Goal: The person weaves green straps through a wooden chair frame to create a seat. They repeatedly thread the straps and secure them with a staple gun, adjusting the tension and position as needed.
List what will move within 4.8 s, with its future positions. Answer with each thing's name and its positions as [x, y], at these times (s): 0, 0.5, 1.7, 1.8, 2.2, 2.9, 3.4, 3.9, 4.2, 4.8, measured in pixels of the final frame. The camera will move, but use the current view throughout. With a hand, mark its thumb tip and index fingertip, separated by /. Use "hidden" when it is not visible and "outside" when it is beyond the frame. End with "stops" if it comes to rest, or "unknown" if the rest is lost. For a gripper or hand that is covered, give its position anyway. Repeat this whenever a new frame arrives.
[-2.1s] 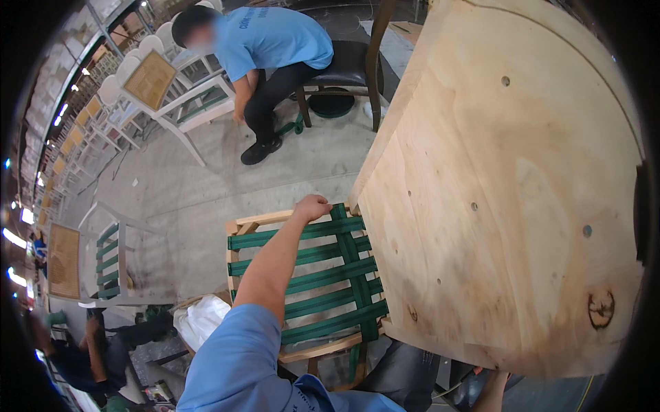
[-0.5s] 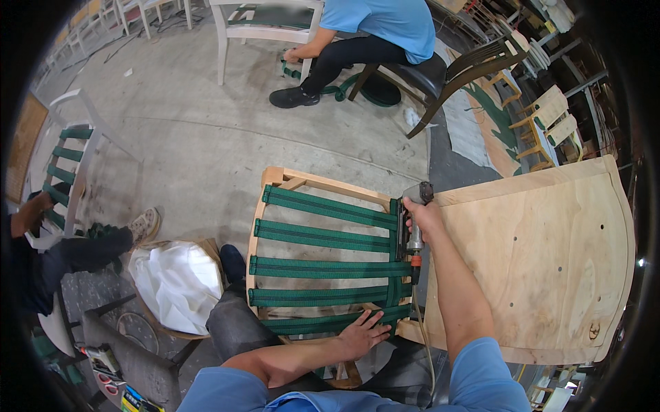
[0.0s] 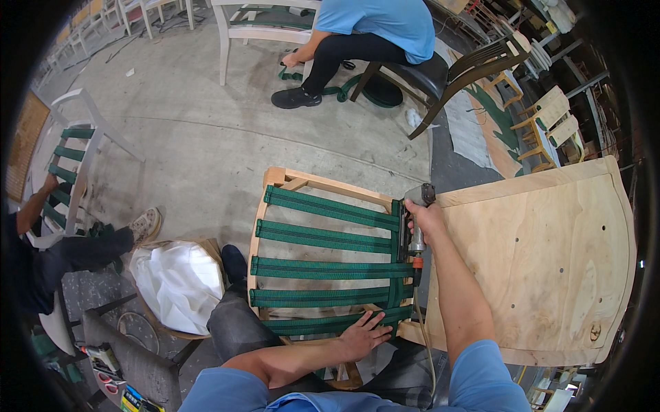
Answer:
wooden chair frame with green webbing: [433, 263] [435, 268] [464, 257] [452, 256] [464, 265] [463, 266] [463, 266] [451, 257] [439, 257] [422, 250]
pneumatic staple gun: [416, 218] [423, 227] [463, 355] [449, 350] [461, 367] [466, 372] stops
long green webbing strap: [395, 288] [395, 288] [395, 288] [395, 288] [395, 288] [376, 317] [375, 339] [377, 321] [374, 329] [366, 324]
left hand: [369, 348]/[390, 334] [369, 348]/[391, 335] [355, 316]/[354, 320] [351, 316]/[349, 318] [353, 316]/[357, 316] [375, 319]/[367, 309] [364, 363]/[363, 365] [358, 321]/[356, 307] [360, 317]/[352, 308] [368, 321]/[347, 311]
right hand: [406, 199]/[408, 209] [414, 204]/[416, 213] [470, 350]/[467, 351] [464, 352]/[463, 353] [471, 366]/[472, 364] [409, 337]/[405, 332] [372, 319]/[360, 322] [365, 314]/[358, 319] [359, 328]/[353, 333] [347, 330]/[345, 332]

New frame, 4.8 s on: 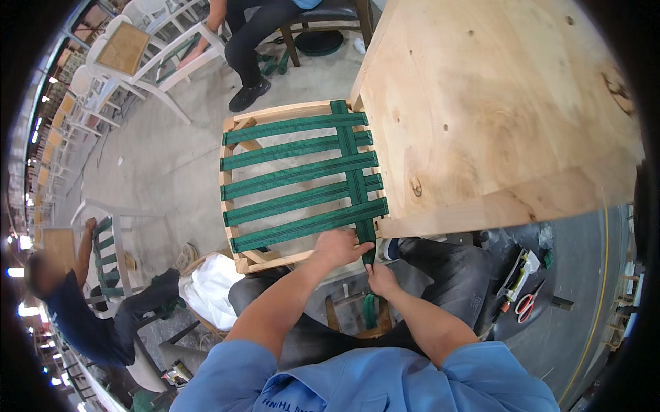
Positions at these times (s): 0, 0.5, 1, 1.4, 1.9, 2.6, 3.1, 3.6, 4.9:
wooden chair frame with green webbing: [387, 144] [393, 142] [387, 144] [394, 149] [395, 148] [409, 176] [411, 188] [408, 184] [400, 166]
long green webbing strap: [367, 247] [369, 241] [375, 238] [394, 236] [395, 234] [396, 238] [402, 245] [403, 250] [391, 229]
left hand: [371, 244]/[351, 242] [372, 244]/[352, 242] [385, 242]/[363, 244] [398, 246]/[377, 250] [400, 245]/[377, 248] [402, 247]/[382, 249] [399, 257]/[384, 256] [392, 282]/[397, 283] [379, 227]/[385, 227]
right hand: [368, 264]/[370, 268] [375, 247]/[374, 254] [389, 235]/[367, 233] [402, 235]/[393, 227] [402, 227]/[395, 222] [398, 237]/[390, 235] [400, 248]/[392, 248] [381, 236]/[375, 243] [470, 265]/[466, 266]

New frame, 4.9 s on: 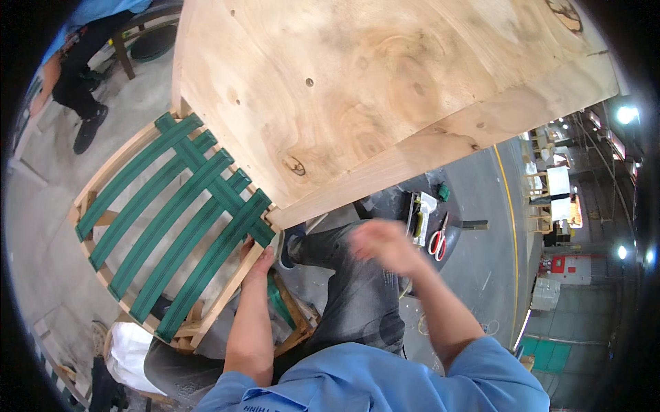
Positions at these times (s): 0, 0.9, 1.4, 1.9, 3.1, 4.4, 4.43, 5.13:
wooden chair frame with green webbing: [253, 154] [272, 145] [272, 135] [272, 136] [267, 139] [239, 146] stops
pneumatic staple gun: [421, 216] [435, 261] [312, 248] [310, 248] [301, 261] [309, 257] stops
long green webbing strap: [260, 233] [273, 230] [281, 222] [281, 221] [281, 222] [260, 260] stops
left hand: [250, 230]/[256, 227] [254, 228]/[259, 228] [259, 225]/[266, 228] [260, 225]/[268, 226] [262, 226]/[269, 229] [248, 224]/[261, 225] stops
right hand: [361, 239]/[357, 241] [422, 267]/[423, 246] [293, 255]/[299, 244] [292, 255]/[301, 241] [288, 265]/[294, 249] [291, 254]/[299, 245] [290, 254]/[298, 243] [285, 250]/[291, 233]

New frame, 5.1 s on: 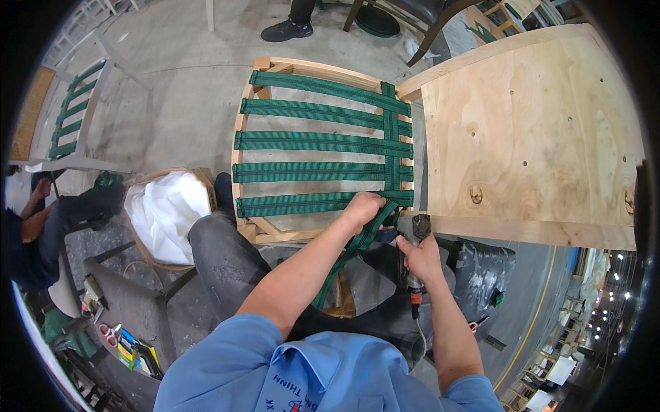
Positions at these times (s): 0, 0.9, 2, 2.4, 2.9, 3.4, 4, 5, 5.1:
pneumatic staple gun: [414, 250] [407, 251] [487, 304] [479, 297] stops
red-handled scissors: [473, 328] [473, 328] [473, 328] [468, 329] [489, 329] [423, 263] [412, 240] [411, 268] [420, 282]
long green webbing strap: [369, 231] [370, 229] [391, 228] [377, 246] [383, 240] [369, 248] [371, 258] [361, 256] [334, 252]
left hand: [385, 199]/[392, 207] [385, 201]/[392, 207] [393, 247]/[385, 234] [383, 245]/[382, 245] [395, 201]/[396, 206] [383, 208]/[383, 212] [392, 228]/[388, 229] [373, 222]/[376, 217] [328, 227]/[321, 218]
right hand: [399, 237]/[408, 230] [397, 240]/[404, 234] [490, 302]/[483, 304] [466, 323]/[481, 320] [485, 329]/[496, 314] [412, 276]/[426, 252] [414, 250]/[413, 234] [404, 272]/[405, 255] [413, 290]/[418, 270]

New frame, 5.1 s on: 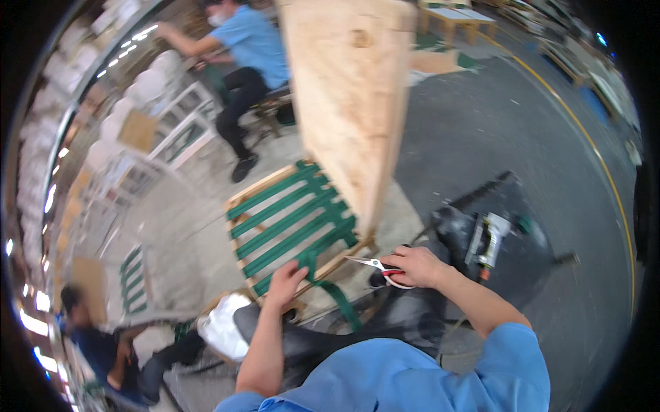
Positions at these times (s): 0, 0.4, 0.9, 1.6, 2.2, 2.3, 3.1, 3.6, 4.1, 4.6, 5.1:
red-handled scissors: [384, 269] [513, 267] [524, 277] stops
long green webbing strap: [325, 285] [339, 285] [366, 275] [303, 282] [321, 287] [322, 287] [333, 284] [326, 289] [324, 268] [317, 270] [317, 271]
left hand: [306, 270]/[304, 269] [326, 294]/[325, 289] [351, 289]/[349, 287] [269, 263]/[271, 257] [302, 286]/[301, 281] [305, 287]/[304, 282] [311, 268]/[310, 264] [317, 270]/[313, 269] [313, 260]/[312, 258] [288, 254]/[287, 240] [292, 246]/[288, 241]
right hand: [392, 279]/[384, 262] [519, 263]/[528, 253] [522, 263]/[531, 255] [318, 304]/[319, 302] [342, 279]/[340, 276] [344, 280]/[341, 276] [361, 317]/[366, 310] [326, 280]/[324, 284] [331, 248]/[315, 262] [336, 290]/[343, 291] [341, 303]/[346, 308]

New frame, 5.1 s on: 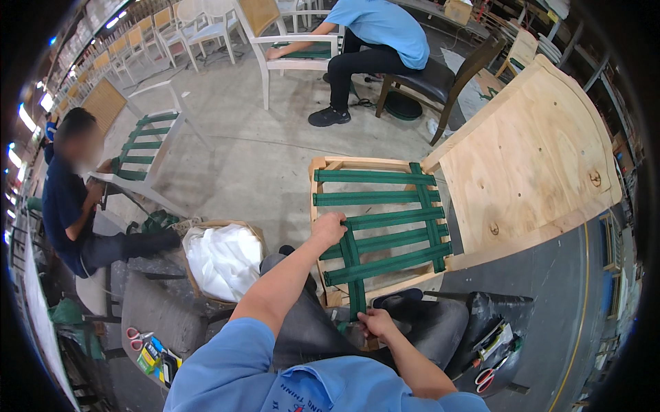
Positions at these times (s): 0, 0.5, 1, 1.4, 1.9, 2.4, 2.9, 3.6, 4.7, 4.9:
long green webbing strap: [354, 270] [347, 245] [343, 231] [347, 230] [349, 241] [350, 239] [348, 231] [344, 236] [349, 217] [347, 216]
left hand: [346, 229]/[343, 221] [347, 223]/[344, 220] [333, 187]/[335, 191] [339, 181]/[338, 176] [341, 179]/[341, 171] [340, 171]/[336, 166] [338, 158]/[340, 160] [334, 168]/[333, 170] stops
right hand: [356, 313]/[357, 319] [360, 224]/[343, 230] [354, 236]/[348, 241] [352, 243]/[346, 245] [358, 181]/[348, 189] [359, 171]/[349, 178] [358, 314]/[357, 317] [351, 345]/[365, 347] [345, 169]/[345, 165] [343, 167]/[343, 164]

